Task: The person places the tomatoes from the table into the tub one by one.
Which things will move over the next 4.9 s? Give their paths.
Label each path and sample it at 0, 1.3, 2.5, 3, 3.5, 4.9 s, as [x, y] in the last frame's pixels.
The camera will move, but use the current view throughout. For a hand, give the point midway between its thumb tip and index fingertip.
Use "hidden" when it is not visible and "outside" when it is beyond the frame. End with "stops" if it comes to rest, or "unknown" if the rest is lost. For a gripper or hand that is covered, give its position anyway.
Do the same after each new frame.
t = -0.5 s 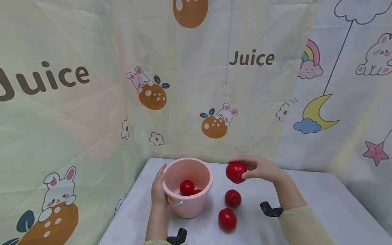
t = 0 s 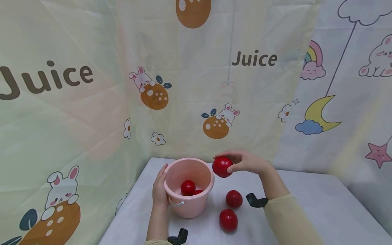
red tomato: [222, 167] [191, 166] [181, 178] hidden hidden hidden
right hand: [222, 165] [189, 165] [178, 179] [180, 178] [182, 174] [228, 179]

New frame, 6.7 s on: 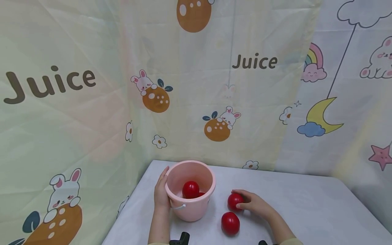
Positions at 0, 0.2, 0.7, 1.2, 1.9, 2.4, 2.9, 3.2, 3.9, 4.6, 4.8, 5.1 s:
red tomato: [236, 201] [236, 201] [236, 196] [236, 186] [235, 167] [225, 162] [215, 158] [208, 159] [193, 166] [189, 178] [188, 179] [184, 181]
right hand: [235, 200] [236, 199] [236, 193] [236, 184] [235, 166] [226, 160] [215, 157] [208, 157] [192, 166] [186, 180] [185, 181] [182, 182]

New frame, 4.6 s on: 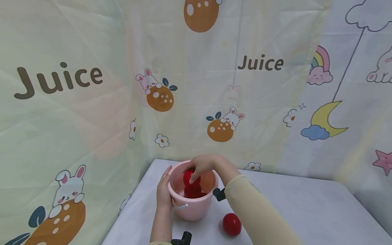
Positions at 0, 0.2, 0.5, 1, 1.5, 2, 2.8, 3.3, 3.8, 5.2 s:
red tomato: [192, 178] [191, 179] [187, 181] [182, 190] stops
red tomato: [232, 224] [232, 224] [232, 224] [232, 224] [232, 224] [232, 224] [232, 224] [232, 224] [233, 224] [234, 203]
right hand: [189, 180] [188, 181] [185, 181] [183, 181] [189, 177] [208, 168] [236, 196] [235, 212] [233, 220] [235, 200]

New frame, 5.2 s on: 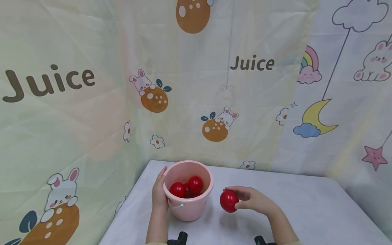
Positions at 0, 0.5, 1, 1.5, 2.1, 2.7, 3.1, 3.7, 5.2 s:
red tomato: [229, 201] [224, 180] [211, 171] [197, 168] [187, 171] [182, 178] [189, 194] stops
right hand: [230, 199] [226, 179] [212, 170] [198, 167] [187, 170] [182, 179] [180, 180] [186, 177] [244, 198]

